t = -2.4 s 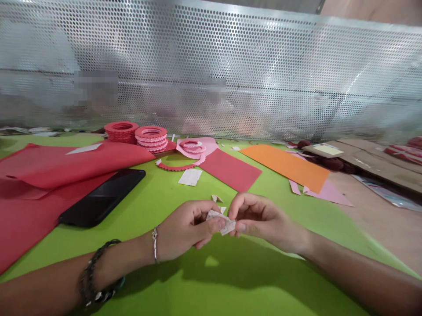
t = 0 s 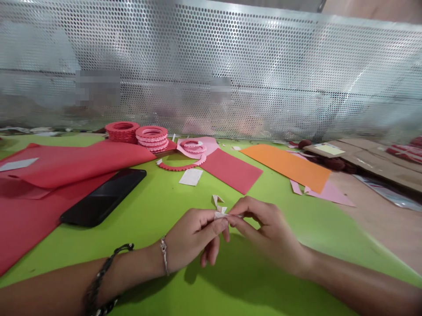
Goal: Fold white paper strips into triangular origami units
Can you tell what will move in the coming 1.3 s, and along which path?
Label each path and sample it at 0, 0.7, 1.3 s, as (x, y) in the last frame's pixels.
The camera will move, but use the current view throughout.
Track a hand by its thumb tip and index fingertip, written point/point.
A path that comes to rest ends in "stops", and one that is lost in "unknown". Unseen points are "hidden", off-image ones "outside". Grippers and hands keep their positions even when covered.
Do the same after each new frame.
left hand: (230, 221)/(225, 243) (238, 229)/(234, 239) (227, 220)/(226, 245)
right hand: (228, 218)/(229, 225) (226, 238)/(220, 231) (229, 218)/(231, 227)

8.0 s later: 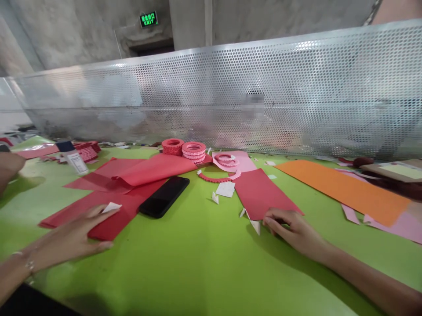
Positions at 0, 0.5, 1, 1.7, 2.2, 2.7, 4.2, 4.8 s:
white printed paper slip: (111, 208) (112, 218) (158, 225) (253, 240) (253, 245) (261, 247) (265, 243) (262, 238)
left hand: (108, 233)/(117, 208) (102, 232)/(114, 225) unknown
right hand: (264, 218)/(270, 232) (265, 219)/(270, 233) (265, 219)/(268, 233) (269, 241)/(254, 231) (271, 248)/(259, 252) (262, 234)/(264, 240) (265, 223)/(274, 247) (258, 230)/(269, 260)

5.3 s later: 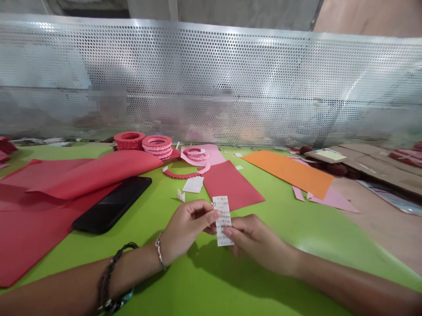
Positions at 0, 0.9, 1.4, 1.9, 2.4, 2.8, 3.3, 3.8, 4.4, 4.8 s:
white printed paper slip: (223, 221) (224, 231) (230, 230) (228, 220) (229, 234) (230, 231) (230, 249) (239, 233) (221, 226) (221, 225)
left hand: (224, 216)/(218, 223) (228, 218)/(222, 224) (228, 225)/(229, 234) (225, 219)/(226, 226) (228, 227)/(224, 238) (225, 225)/(221, 238) (239, 246)/(231, 251) (233, 236)/(230, 231) (231, 238)/(223, 232) (228, 231)/(220, 234)
right hand: (221, 228)/(235, 251) (231, 233)/(228, 236) (230, 225)/(238, 235) (230, 215)/(229, 230) (227, 224)/(232, 241) (233, 218)/(234, 237) (231, 244)/(227, 235) (237, 235)/(229, 223) (230, 229)/(231, 233) (225, 226)/(230, 228)

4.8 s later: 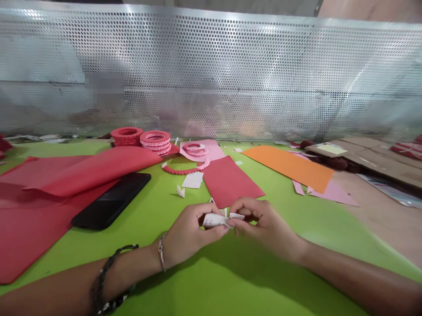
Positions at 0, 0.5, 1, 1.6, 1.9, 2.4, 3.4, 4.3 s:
white printed paper slip: (221, 220) (221, 213) (221, 207) (223, 220) (223, 224) (228, 237) (222, 233) (222, 218)
left hand: (228, 226)/(221, 229) (225, 219)/(220, 225) (223, 222)/(228, 219) (226, 217)/(227, 226) (230, 219)/(227, 231) (230, 224)/(223, 238) (225, 217)/(220, 231) (229, 222)/(230, 242)
right hand: (226, 221)/(230, 223) (226, 221)/(228, 225) (225, 221)/(225, 211) (237, 226)/(237, 235) (236, 236)/(235, 248) (229, 225)/(233, 228) (229, 227)/(226, 226) (232, 213)/(229, 226)

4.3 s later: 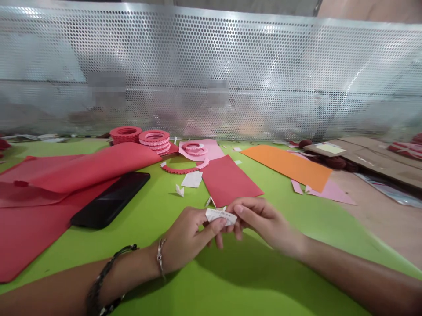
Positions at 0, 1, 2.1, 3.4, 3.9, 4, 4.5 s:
white printed paper slip: (221, 217) (219, 212) (222, 226) (218, 221) (222, 224) (223, 225) (224, 221)
left hand: (227, 221)/(228, 240) (226, 215)/(232, 236) (230, 233)/(224, 246) (224, 215)/(214, 232) (226, 213)/(217, 242) (228, 215)/(216, 246) (227, 219)/(228, 246)
right hand: (230, 211)/(227, 224) (231, 216)/(230, 217) (228, 226)/(229, 232) (229, 231)/(228, 228) (231, 233)/(228, 234) (233, 243)/(227, 239) (232, 220)/(228, 223)

